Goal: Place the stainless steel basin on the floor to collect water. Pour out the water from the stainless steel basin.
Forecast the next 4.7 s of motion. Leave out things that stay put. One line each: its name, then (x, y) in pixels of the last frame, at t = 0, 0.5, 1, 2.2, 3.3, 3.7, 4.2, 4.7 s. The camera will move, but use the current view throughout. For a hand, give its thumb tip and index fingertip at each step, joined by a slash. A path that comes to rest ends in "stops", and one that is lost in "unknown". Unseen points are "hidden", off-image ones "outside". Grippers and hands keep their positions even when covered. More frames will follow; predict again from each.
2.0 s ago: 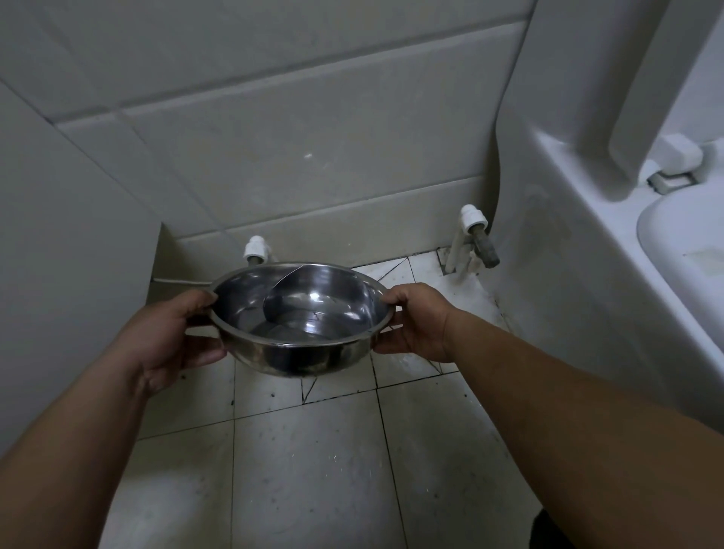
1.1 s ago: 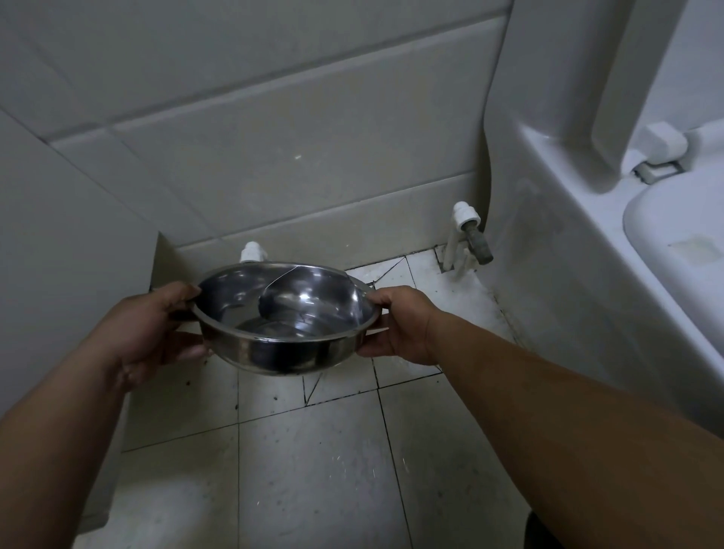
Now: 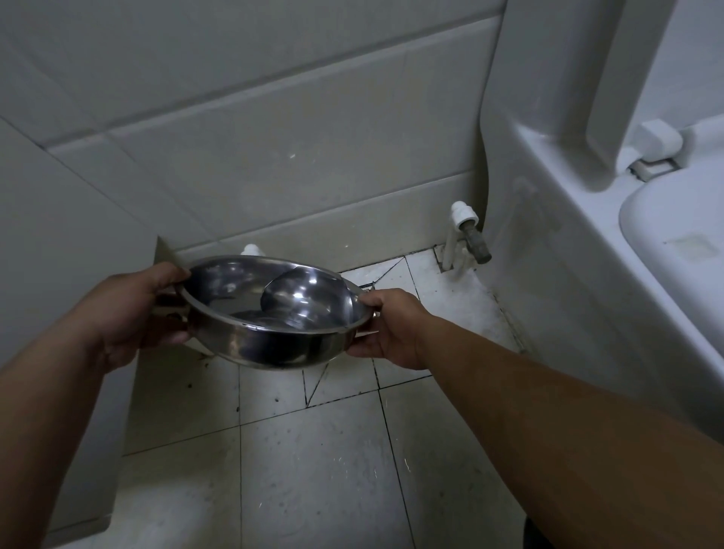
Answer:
stainless steel basin: (276, 310) (273, 307) (273, 298) (280, 279) (287, 262) (295, 260) (297, 265) (297, 268)
left hand: (184, 274)/(196, 288) (185, 267)/(196, 281) (183, 244)/(195, 264) (212, 199)/(215, 232) (246, 164)/(231, 201) (263, 162)/(252, 214) (296, 158)/(285, 185) (305, 156)/(289, 174)
right hand: (359, 304)/(345, 313) (357, 304)/(346, 313) (354, 304)/(343, 310) (353, 303)/(334, 306) (353, 314)/(332, 317) (350, 313)/(327, 313) (340, 320)/(318, 319) (341, 322)/(316, 321)

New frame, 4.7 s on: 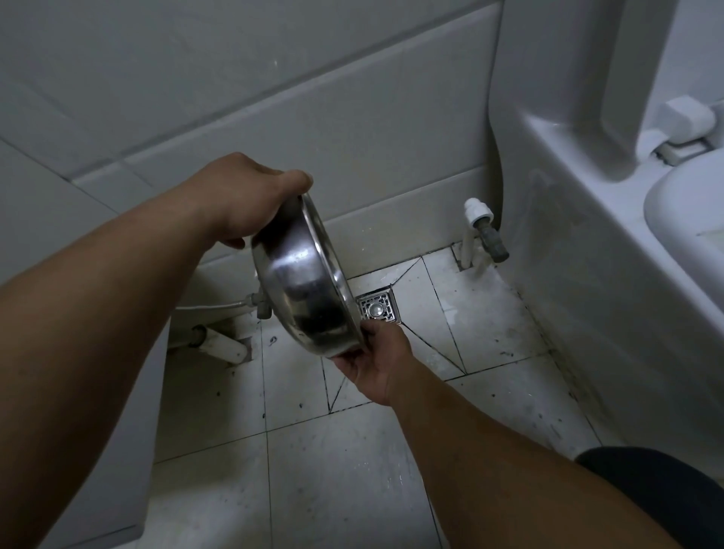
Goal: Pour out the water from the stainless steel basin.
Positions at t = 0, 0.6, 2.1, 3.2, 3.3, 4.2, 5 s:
stainless steel basin: (308, 278) (307, 275) (312, 272) (304, 268) (301, 268) (310, 269) (330, 277)
left hand: (306, 168)/(293, 187) (298, 177)/(284, 194) (301, 183)/(286, 196) (287, 180)/(273, 192) (282, 180)/(267, 192) (221, 218)/(241, 227) (235, 308)/(247, 282)
right hand: (356, 329)/(331, 329) (357, 329)/(334, 329) (360, 328)/(336, 326) (361, 321)/(337, 323) (358, 323)/(337, 322) (388, 301)/(374, 297) (426, 237)/(422, 243)

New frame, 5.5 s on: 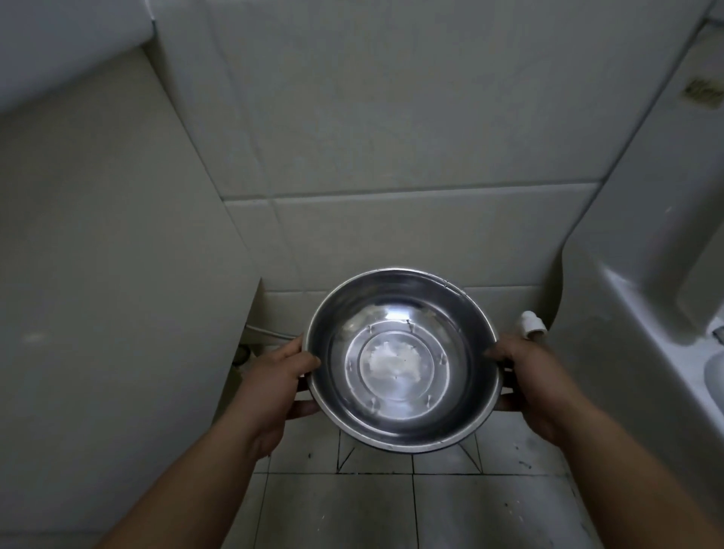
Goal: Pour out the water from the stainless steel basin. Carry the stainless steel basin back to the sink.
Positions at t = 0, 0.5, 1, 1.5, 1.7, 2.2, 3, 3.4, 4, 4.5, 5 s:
stainless steel basin: (402, 359) (397, 355) (408, 322) (485, 178) outside hidden hidden hidden hidden hidden hidden
left hand: (317, 365)/(337, 342) (316, 365)/(333, 347) (312, 333)/(331, 304) (248, 203)/(300, 145) outside unknown
right hand: (486, 358)/(476, 358) (479, 352)/(462, 351) (514, 329)/(518, 316) outside/(709, 199) outside unknown

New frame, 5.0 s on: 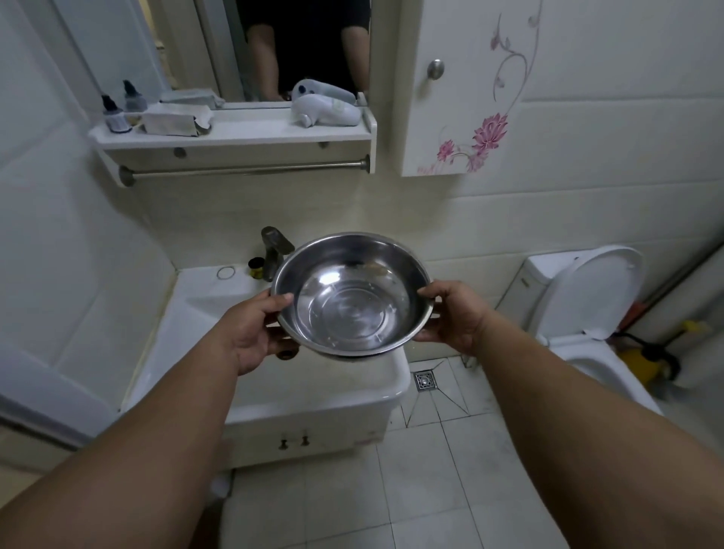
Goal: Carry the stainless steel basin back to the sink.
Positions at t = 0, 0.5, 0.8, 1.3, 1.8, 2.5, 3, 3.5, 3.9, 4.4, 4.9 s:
stainless steel basin: (352, 294) (353, 287) (350, 286) (342, 287) (335, 301) (329, 304) (321, 318) (293, 339) (283, 343) (279, 348) (278, 350)
left hand: (293, 299)/(300, 290) (294, 295)/(299, 283) (289, 292)/(295, 279) (280, 295)/(286, 281) (278, 310)/(285, 298) (277, 312)/(284, 300) (273, 325)/(282, 314) (248, 344)/(256, 334) (242, 350)/(249, 341) (241, 355)/(248, 345) (241, 358)/(248, 348)
right hand: (419, 297)/(410, 298) (422, 285)/(411, 285) (418, 286)/(406, 285) (408, 287)/(397, 285) (397, 302)/(384, 294) (382, 302)/(370, 292) (370, 318)/(360, 306) (339, 340)/(331, 329) (330, 343)/(321, 336) (323, 351)/(315, 346) (312, 350)/(320, 339)

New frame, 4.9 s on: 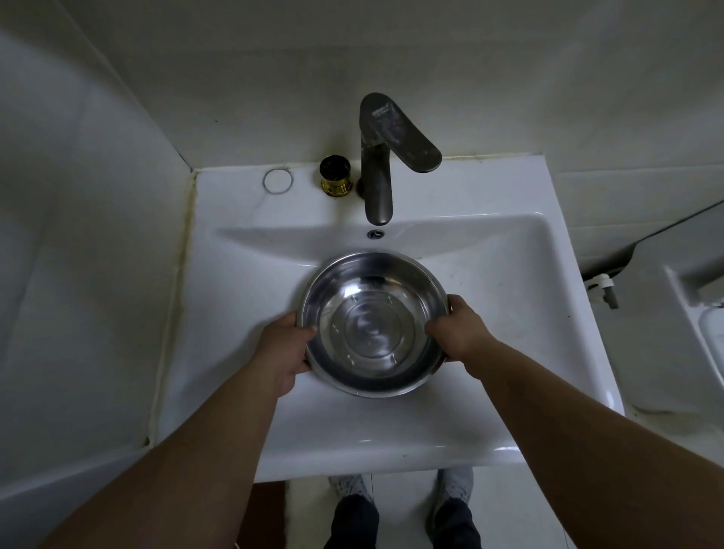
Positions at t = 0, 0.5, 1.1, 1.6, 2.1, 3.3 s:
left hand: (315, 332)/(325, 318) (307, 341)/(318, 320) (308, 338)/(311, 322) (305, 334)/(306, 322) (305, 334)/(310, 322) (299, 338)/(294, 334)
right hand: (429, 330)/(434, 304) (426, 331)/(424, 307) (431, 349)/(429, 309) (432, 348)/(429, 315) (432, 347)/(428, 320) (439, 348)/(451, 313)

